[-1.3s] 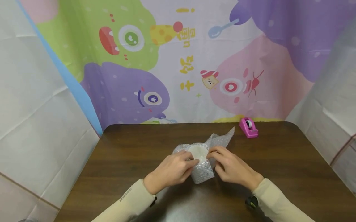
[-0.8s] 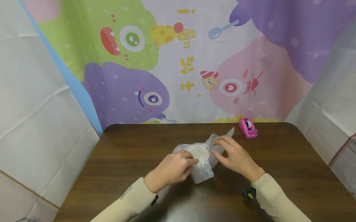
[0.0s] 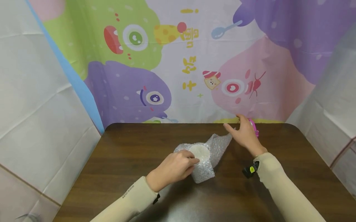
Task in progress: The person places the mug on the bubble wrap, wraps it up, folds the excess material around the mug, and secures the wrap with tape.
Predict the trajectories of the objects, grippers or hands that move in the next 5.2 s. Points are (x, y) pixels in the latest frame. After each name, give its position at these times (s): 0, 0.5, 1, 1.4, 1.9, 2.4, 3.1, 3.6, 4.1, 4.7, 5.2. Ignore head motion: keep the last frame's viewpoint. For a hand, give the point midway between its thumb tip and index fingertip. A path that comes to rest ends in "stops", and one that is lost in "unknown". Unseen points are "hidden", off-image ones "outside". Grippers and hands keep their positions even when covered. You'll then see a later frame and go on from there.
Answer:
right hand: (226, 119) (227, 118) (226, 123) (224, 133) (225, 130) (224, 128) (222, 127) (221, 127) (219, 129) (216, 130) (211, 134)

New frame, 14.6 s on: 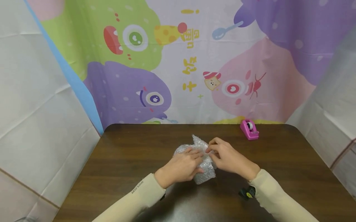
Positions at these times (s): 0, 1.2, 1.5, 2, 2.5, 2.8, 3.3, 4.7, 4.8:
right hand: (204, 151) (204, 157) (210, 157) (225, 149) (233, 134) (239, 128) (245, 124) (247, 131) (247, 131)

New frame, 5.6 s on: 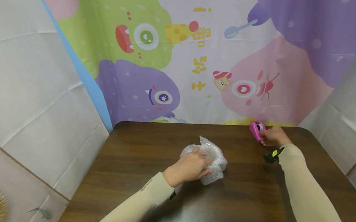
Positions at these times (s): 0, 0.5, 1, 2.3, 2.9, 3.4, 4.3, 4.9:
pink tape dispenser: (258, 131) (258, 130) (260, 130) (263, 129) (267, 129) stops
right hand: (254, 132) (254, 131) (255, 131) (255, 131) (252, 135) (251, 140) (261, 135) (258, 133)

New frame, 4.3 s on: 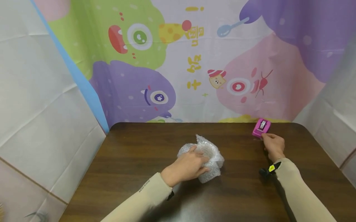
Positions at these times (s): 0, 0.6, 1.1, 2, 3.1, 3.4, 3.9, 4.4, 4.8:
strip of clear tape: hidden hidden hidden hidden (252, 135) (241, 140) (223, 150) (214, 164) (214, 164)
right hand: (257, 133) (254, 131) (253, 132) (254, 133) (248, 129) (238, 134) (222, 144) (212, 159) (212, 160)

